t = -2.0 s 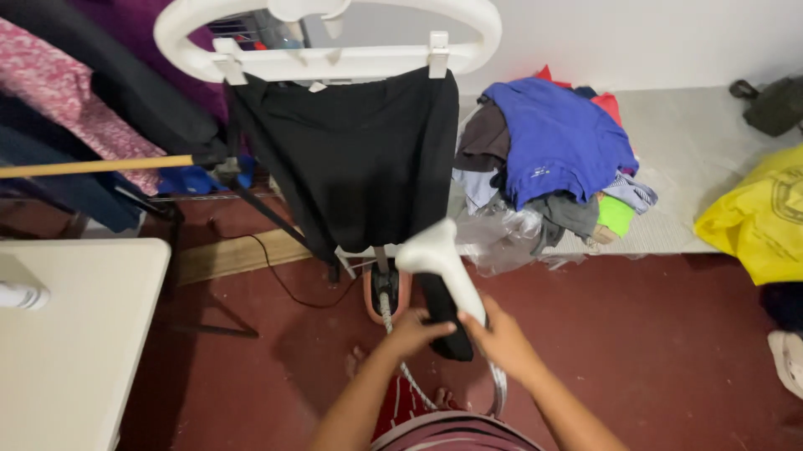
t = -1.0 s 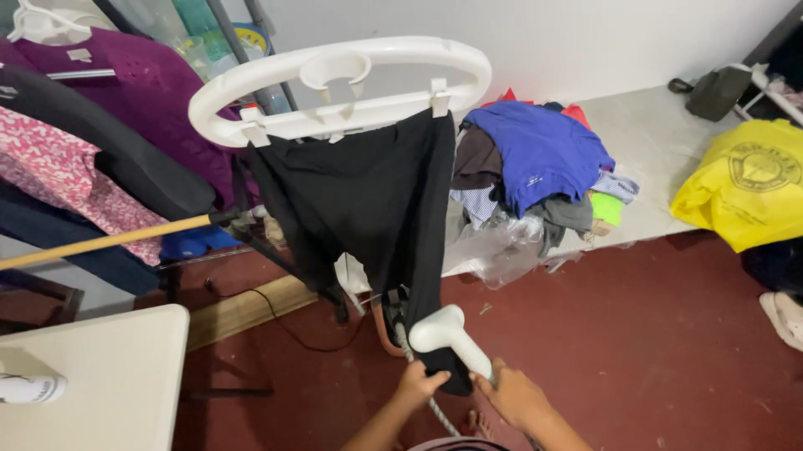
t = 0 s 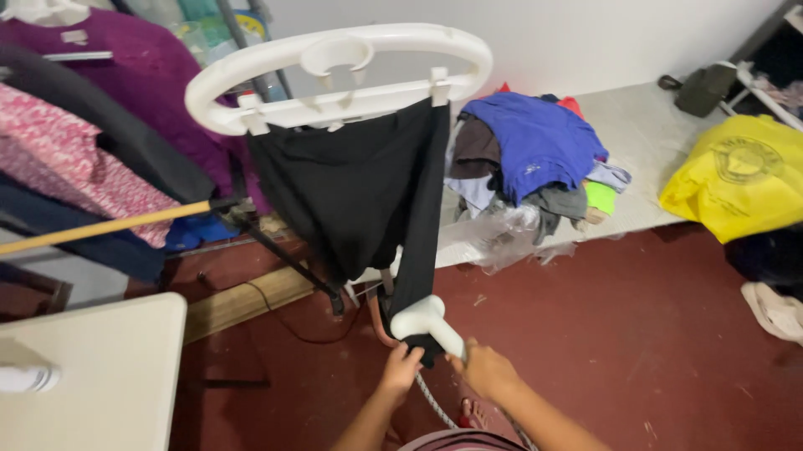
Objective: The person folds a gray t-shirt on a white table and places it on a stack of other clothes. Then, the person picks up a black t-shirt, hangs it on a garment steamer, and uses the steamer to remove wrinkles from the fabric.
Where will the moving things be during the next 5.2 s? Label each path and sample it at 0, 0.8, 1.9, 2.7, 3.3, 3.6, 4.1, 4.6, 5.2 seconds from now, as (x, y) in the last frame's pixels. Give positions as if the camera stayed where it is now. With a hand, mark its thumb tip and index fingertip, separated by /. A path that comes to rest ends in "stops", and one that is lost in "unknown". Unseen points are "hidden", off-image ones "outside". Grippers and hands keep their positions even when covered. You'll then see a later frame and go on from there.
black long-sleeved shirt: (358, 200) (394, 242) (394, 242) (394, 242) (394, 242) (394, 242) (383, 235) (381, 273) (394, 270)
white garment steamer wand: (428, 324) (424, 231) outside outside (339, 24) (321, 77) (355, 93) (371, 66) (371, 66)
left hand: (422, 349)/(423, 343) (411, 361)/(404, 344) (325, 178)/(328, 162) (327, 101)/(320, 96) (316, 106)/(302, 94) (308, 139)/(290, 101) (320, 202)/(293, 187) (325, 203)/(319, 188) (333, 223)/(339, 220)
right hand: (449, 354)/(471, 351) (443, 281)/(458, 267) (422, 72)/(442, 45) (351, 22)/outside (349, 117)/(382, 73) (361, 128)/(380, 83) (398, 152)/(429, 114) (281, 167)/(288, 127) (296, 185)/(297, 137)

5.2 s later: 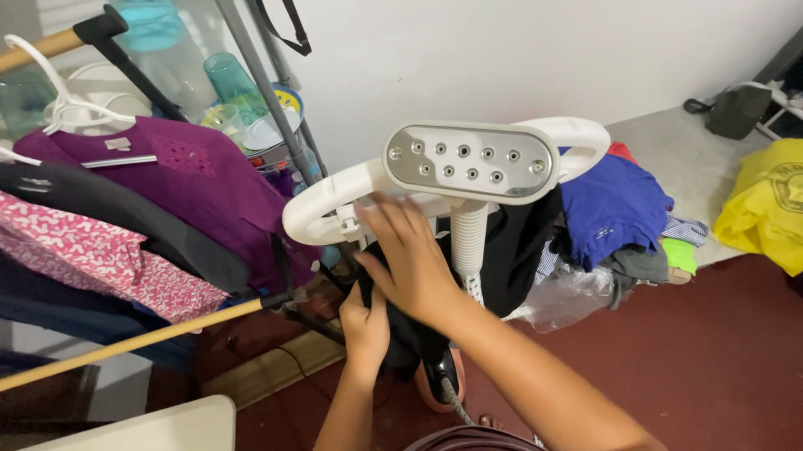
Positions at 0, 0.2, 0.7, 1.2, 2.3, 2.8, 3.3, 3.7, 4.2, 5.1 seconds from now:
black long-sleeved shirt: (433, 319) (417, 288) (418, 306) (413, 334) (467, 334) (492, 332) (514, 334) (480, 349) (423, 357) (405, 321)
left hand: (379, 281)/(382, 275) (378, 278)/(382, 276) (368, 285)/(378, 294) (378, 284)/(390, 291) (435, 321)/(423, 275) (456, 324)/(401, 269) (445, 324)/(449, 317) (395, 317)/(394, 309) (400, 334)/(406, 286) (366, 274)/(363, 265)
right hand: (358, 258)/(362, 212) (454, 278)/(441, 274) (545, 175)/(543, 150) (547, 172)/(547, 154) (485, 300)/(456, 263) (544, 292)/(516, 253) (587, 288)/(560, 244) (552, 291)/(524, 279) (453, 336)/(437, 313) (404, 256)/(399, 246)

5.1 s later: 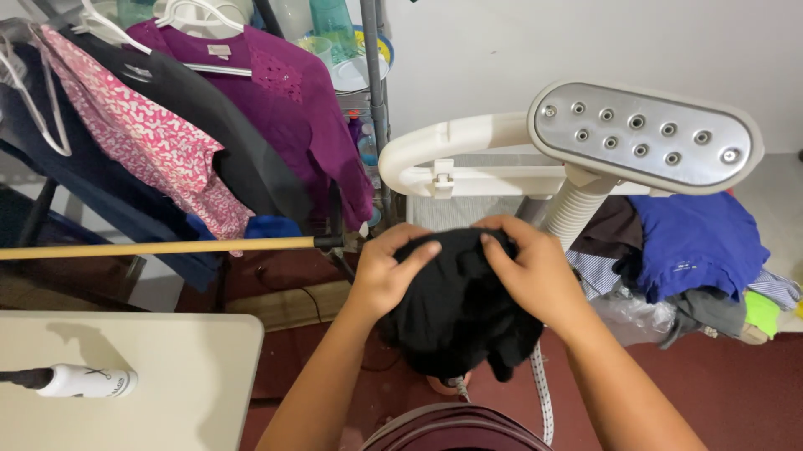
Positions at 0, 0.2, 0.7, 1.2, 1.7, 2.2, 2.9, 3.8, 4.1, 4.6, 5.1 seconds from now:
black long-sleeved shirt: (458, 303) (446, 291) (458, 282) (463, 284) (463, 282) (455, 284) (464, 258) (477, 282) (495, 288) (565, 261) (621, 286)
left hand: (439, 250)/(434, 241) (437, 223)/(435, 218) (436, 213)/(431, 203) (424, 205)/(429, 199) (419, 204)/(422, 193) (417, 203)/(407, 196) (502, 321)/(491, 260) (536, 257)/(524, 250) (533, 260)/(522, 253) (534, 271)/(547, 244) (691, 197)/(682, 150)
right hand: (483, 240)/(479, 229) (467, 217)/(476, 187) (448, 192)/(454, 163) (436, 175)/(445, 162) (433, 175)/(436, 157) (429, 184)/(437, 160) (514, 263)/(513, 248) (547, 277)/(551, 248) (549, 266)/(545, 254) (647, 218)/(631, 229) (679, 215)/(669, 215)

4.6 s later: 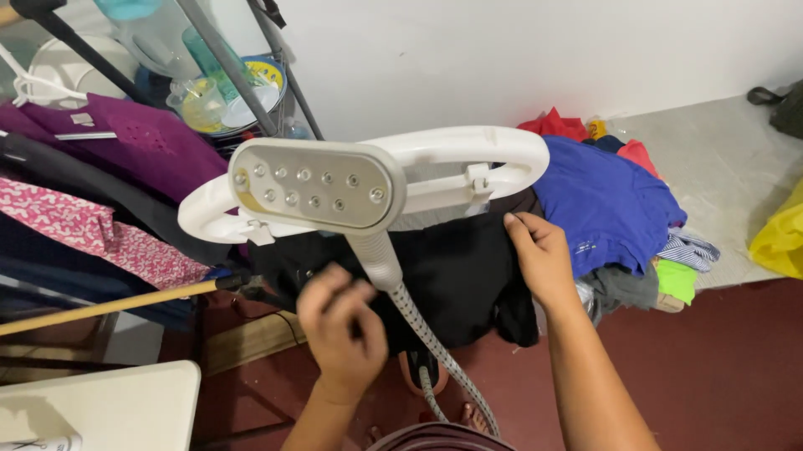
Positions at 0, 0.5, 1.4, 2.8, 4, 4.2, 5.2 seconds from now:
black long-sleeved shirt: (427, 276) (460, 301) (447, 301) (345, 329) (407, 264) (432, 272) (461, 271)
white garment steamer wand: (324, 195) (324, 195) (324, 195) (389, 168) (437, 351) (412, 354) (392, 408)
left hand: (367, 298)/(364, 272) (496, 210)/(476, 165) (529, 182)/(517, 161) (292, 230)/(285, 190) (337, 278)/(340, 265) (351, 312)/(349, 304) outside
right hand: (508, 221)/(500, 233) (521, 220)/(518, 219) (528, 197)/(531, 191) (399, 212)/(465, 159) (441, 369)/(457, 333) (432, 389)/(448, 346) (428, 447)/(429, 424)

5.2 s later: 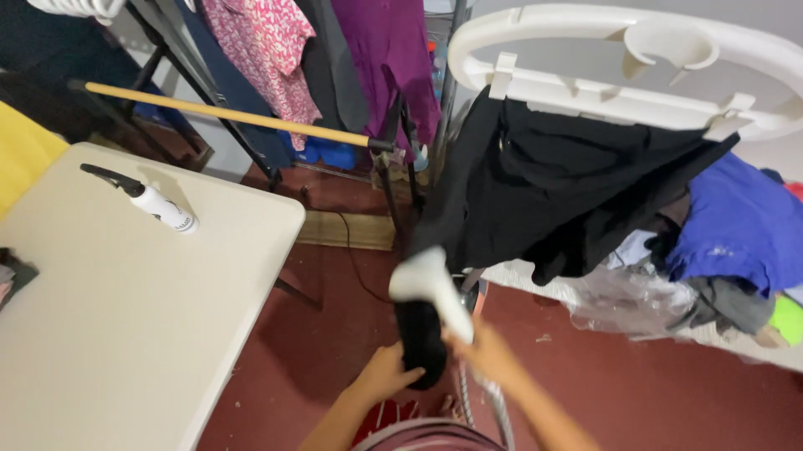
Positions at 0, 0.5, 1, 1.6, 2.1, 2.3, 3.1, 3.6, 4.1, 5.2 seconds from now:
black long-sleeved shirt: (552, 188) (526, 186) (513, 173) (510, 164) (535, 150) (538, 168) (504, 176) (522, 181) (514, 178) (493, 201)
white garment steamer wand: (430, 288) (423, 229) (401, 256) (418, 233) (455, 271) (481, 260) (462, 252) (465, 234) (466, 199) (450, 260)
left hand: (422, 373)/(417, 345) (400, 352)/(402, 340) (376, 334)/(382, 322) (378, 317)/(367, 312) (342, 229)/(354, 229) (384, 246)/(394, 247) (373, 171)/(403, 195) (393, 214)/(435, 215) (434, 308)/(442, 301) (398, 322)/(404, 322)
right hand: (446, 337)/(453, 325) (420, 271)/(441, 268) (402, 296)/(424, 296) (417, 271)/(436, 274) (450, 315)/(459, 312) (476, 309)/(484, 299) (473, 310)/(477, 301) (466, 289)/(469, 290) (461, 249)/(474, 257) (440, 298)/(452, 306)

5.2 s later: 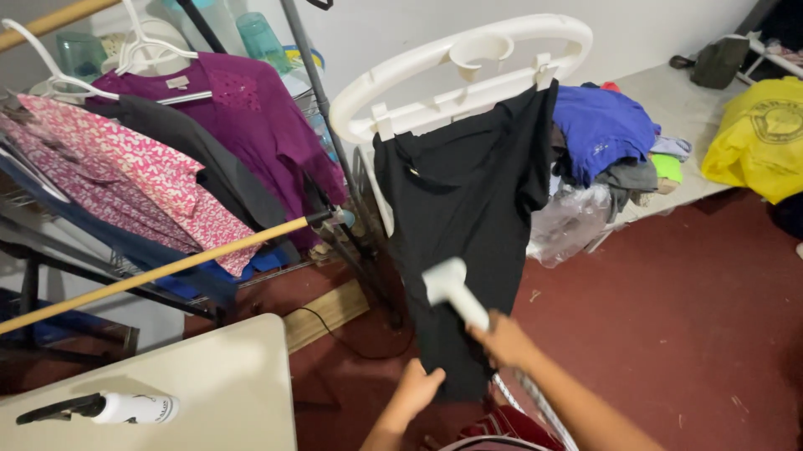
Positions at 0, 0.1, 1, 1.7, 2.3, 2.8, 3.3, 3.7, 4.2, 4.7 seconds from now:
black long-sleeved shirt: (464, 219) (454, 213) (446, 204) (432, 215) (443, 215) (429, 208) (440, 215) (449, 205) (453, 184) (455, 188)
white garment steamer wand: (453, 288) (452, 319) (473, 275) (454, 293) (498, 176) (452, 315) (490, 186) (453, 300) (472, 295) (566, 230)
left hand: (442, 371)/(447, 367) (430, 364)/(431, 363) (453, 345)/(458, 346) (455, 351)/(461, 345) (467, 369)/(469, 357) (444, 344)/(446, 335) (469, 361)/(470, 355) (463, 358)/(465, 354) (424, 329)/(428, 338) (490, 262)/(501, 256)
right hand: (468, 326)/(480, 327) (471, 349)/(483, 352) (500, 322)/(507, 326) (488, 329)/(492, 330) (515, 230)/(517, 231) (482, 352)/(491, 352) (507, 237)/(512, 239) (480, 332)/(495, 341) (507, 335)/(516, 334) (604, 276)/(600, 276)

